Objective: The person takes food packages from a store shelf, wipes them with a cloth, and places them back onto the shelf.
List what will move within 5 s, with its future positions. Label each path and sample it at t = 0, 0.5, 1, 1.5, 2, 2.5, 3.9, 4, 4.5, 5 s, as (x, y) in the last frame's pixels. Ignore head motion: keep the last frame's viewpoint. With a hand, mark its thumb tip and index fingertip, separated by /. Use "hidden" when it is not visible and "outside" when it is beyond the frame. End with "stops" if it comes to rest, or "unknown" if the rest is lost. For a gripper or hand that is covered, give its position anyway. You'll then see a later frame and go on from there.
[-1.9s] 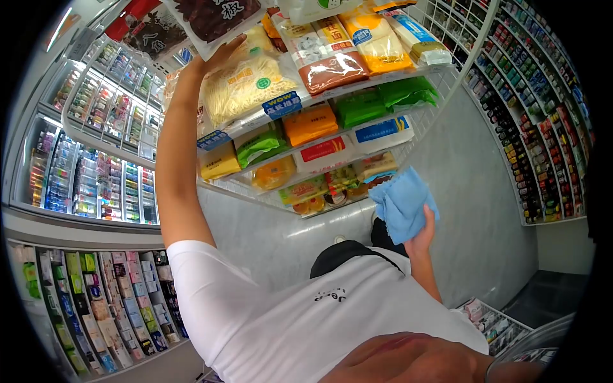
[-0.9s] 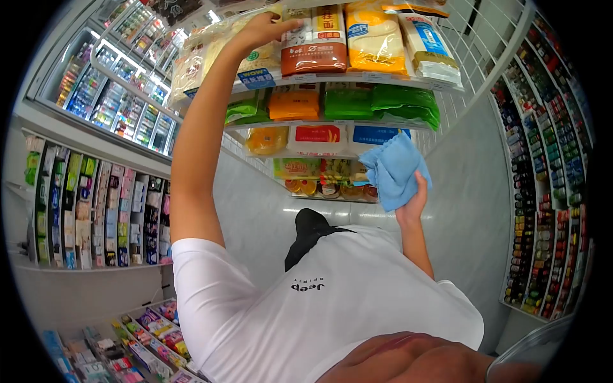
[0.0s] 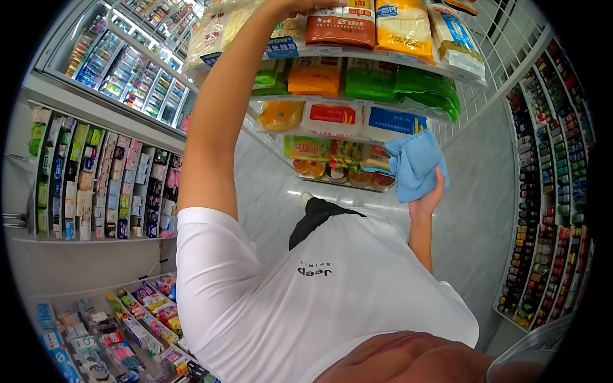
light blue cleaning cloth: (417, 165) (415, 167) (419, 165) (418, 165) (414, 164) (407, 167) (411, 187) (413, 185) (440, 163) (369, 158)
brown and white buckwheat noodle package: (341, 13) (341, 13) (340, 8) (339, 6) (338, 8) (335, 37) (365, 173) (366, 173) (370, 178) (364, 177)
left hand: (342, 5)/(314, 7) (328, 1)/(317, 4) outside/(319, 3) outside outside (328, 25)/(324, 26) (341, 168)/(369, 168) (341, 166)/(369, 166) (341, 168)/(373, 167) (334, 166)/(365, 160)
right hand: (439, 168)/(428, 154) (440, 170)/(428, 156) (443, 170)/(431, 155) (443, 169)/(430, 154) (439, 168)/(427, 153) (431, 169)/(420, 155) (389, 188)/(394, 165) (395, 187)/(397, 169) (452, 181)/(450, 163) (369, 200)/(356, 173)

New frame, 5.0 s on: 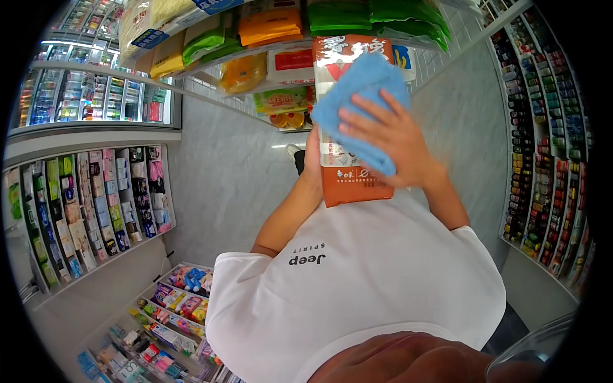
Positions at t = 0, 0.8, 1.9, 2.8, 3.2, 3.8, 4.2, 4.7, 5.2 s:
light blue cleaning cloth: (360, 103) (350, 92) (426, 110) (383, 59) (350, 133) (438, 112) (392, 141) (408, 139) (426, 137)
brown and white buckwheat noodle package: (354, 124) (355, 126) (331, 114) (363, 125) (353, 102) (326, 115) (356, 115) (385, 117) (400, 113)
left hand: (316, 118)/(353, 105) (318, 111)/(354, 102) (303, 126)/(340, 99) (337, 144)/(365, 124) (309, 104)/(349, 96) (311, 136)/(329, 104) (340, 141)/(355, 107) (388, 137)/(390, 103) (395, 148)/(372, 87)
right hand: (368, 155)/(347, 124) (346, 140)/(324, 112) (454, 114)/(442, 104) (372, 99)/(362, 63) (349, 189)/(320, 165) (469, 115)/(446, 99) (395, 113)/(366, 109) (398, 128)/(372, 119) (403, 129)/(400, 114)

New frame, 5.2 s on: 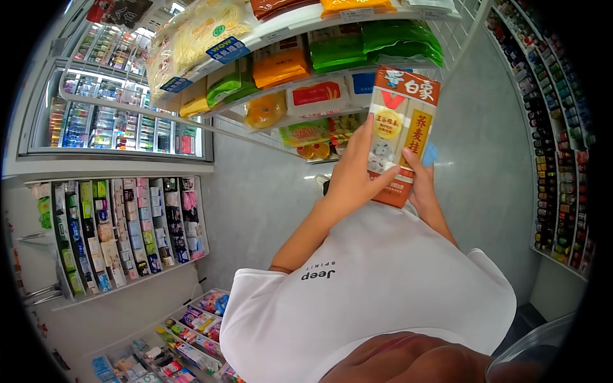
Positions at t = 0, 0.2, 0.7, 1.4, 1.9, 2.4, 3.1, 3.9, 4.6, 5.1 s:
light blue cleaning cloth: (430, 154) (417, 150) (348, 163) (343, 114) (331, 104) (327, 148) (350, 153) (371, 169) (323, 68) (326, 78)
brown and white buckwheat noodle package: (399, 135) (384, 130) (338, 113) (349, 140) (346, 135) (324, 122) (308, 119) (340, 70) (277, 4) outside
left hand: (396, 169)/(368, 115) (394, 155)/(357, 111) (326, 131)/(354, 112) (321, 133)/(357, 112) (330, 141)/(358, 118) (304, 129)/(338, 103) (286, 140)/(302, 101) (326, 112)/(283, 66) (254, 6)/outside outside
right hand: (406, 150)/(404, 136) (394, 148)/(395, 130) (347, 208)/(333, 183) (351, 163)/(329, 137) (337, 156)/(317, 126) (343, 194)/(319, 165) (342, 198)/(342, 134) (401, 126)/(371, 101) (326, 14)/(304, 18) (329, 44)/(317, 49)

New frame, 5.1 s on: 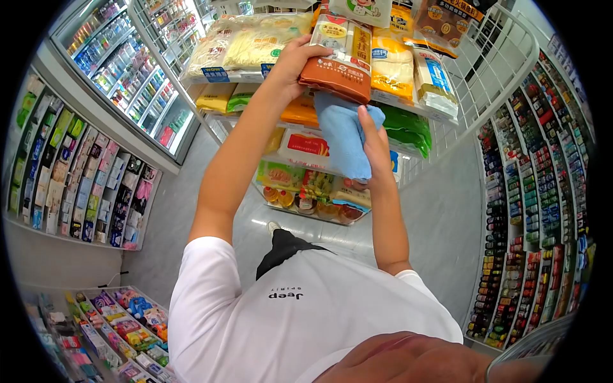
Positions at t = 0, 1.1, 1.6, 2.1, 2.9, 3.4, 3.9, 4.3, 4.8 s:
light blue cleaning cloth: (345, 132) (342, 124) (335, 180) (350, 193) (355, 205) (356, 207) (361, 214) (361, 218) (367, 219)
brown and white buckwheat noodle package: (339, 55) (338, 52) (343, 47) (341, 48) (354, 49) stops
left hand: (330, 49)/(321, 39) (341, 94)/(349, 61) (344, 80)/(349, 48) (337, 73)/(345, 45) (364, 57)/(359, 30) (367, 55)/(364, 30) (366, 56)/(363, 34) (365, 60)/(363, 38) (399, 66)/(404, 58)
right hand: (362, 109)/(348, 108) (356, 91)/(348, 93) (343, 162)/(338, 162) (357, 178)/(353, 177) (363, 192)/(358, 191) (365, 195)/(360, 194) (370, 202)/(364, 201) (371, 207)/(364, 205) (378, 209)/(372, 207)

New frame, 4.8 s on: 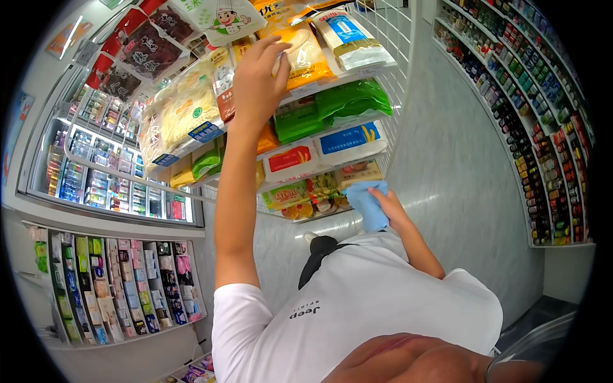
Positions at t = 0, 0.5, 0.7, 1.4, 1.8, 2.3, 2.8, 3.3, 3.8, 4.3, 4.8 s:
light blue cleaning cloth: (367, 203) (390, 209) (397, 217) (405, 207) (398, 150) (393, 137) (401, 144) (398, 163) (399, 169) (403, 189) (424, 195)
white and blue noodle package: (351, 38) (351, 38) (360, 42) (358, 36) (361, 59) (364, 69) (369, 75) (375, 90) (375, 96) (368, 107) (361, 133)
left hand: (287, 57)/(287, 46) (334, 59)/(372, 28) (340, 62)/(379, 39) (344, 55)/(379, 37) (362, 80)/(399, 73) (345, 104)/(350, 84) (353, 86)/(366, 87) (372, 97)/(376, 93) (382, 101)/(383, 95) (382, 115)/(380, 107) (375, 149)/(378, 120)
right hand: (371, 189)/(366, 189) (396, 196)/(391, 195) (406, 204)/(400, 203) (412, 193)/(407, 193) (421, 126)/(397, 128) (400, 93)/(384, 92) (398, 101)/(386, 101) (401, 128)/(390, 121) (402, 138)/(394, 130) (412, 163)/(401, 156) (430, 169)/(415, 166)

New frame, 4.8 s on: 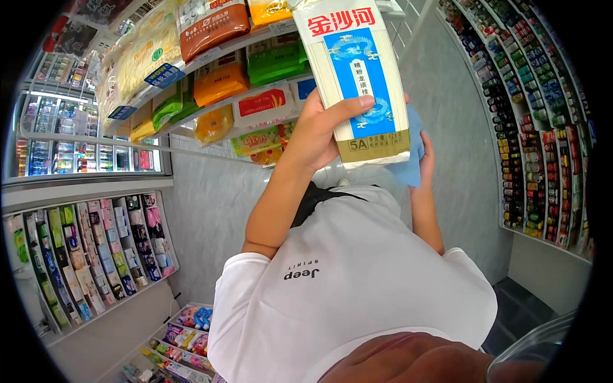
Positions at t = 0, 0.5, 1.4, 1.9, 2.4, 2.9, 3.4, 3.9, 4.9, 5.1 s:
light blue cleaning cloth: (411, 158) (457, 116) (384, 96) (368, 140) (369, 157) (423, 134) (403, 169) (409, 158) (355, 173) (359, 153)
white and blue noodle package: (353, 81) (375, 111) (382, 135) (365, 125) (371, 116) (351, 123) (380, 131) (374, 134) (353, 135) (355, 145)
left hand: (375, 104)/(379, 69) (384, 142)/(379, 106) (387, 162)/(383, 127) (322, 105)/(367, 103) (335, 105)/(377, 104) (363, 140)/(356, 116) (384, 150)/(374, 122) (380, 137)/(364, 120) (338, 122)/(371, 106) (349, 130)/(373, 118)
right hand: (421, 133)/(404, 126) (471, 138)/(457, 109) (387, 131)/(377, 107) (379, 181)/(361, 163) (381, 184)/(367, 162) (452, 134)/(438, 124) (406, 146)/(383, 136) (405, 152)/(390, 143) (355, 204)/(340, 190) (365, 176)/(352, 159)

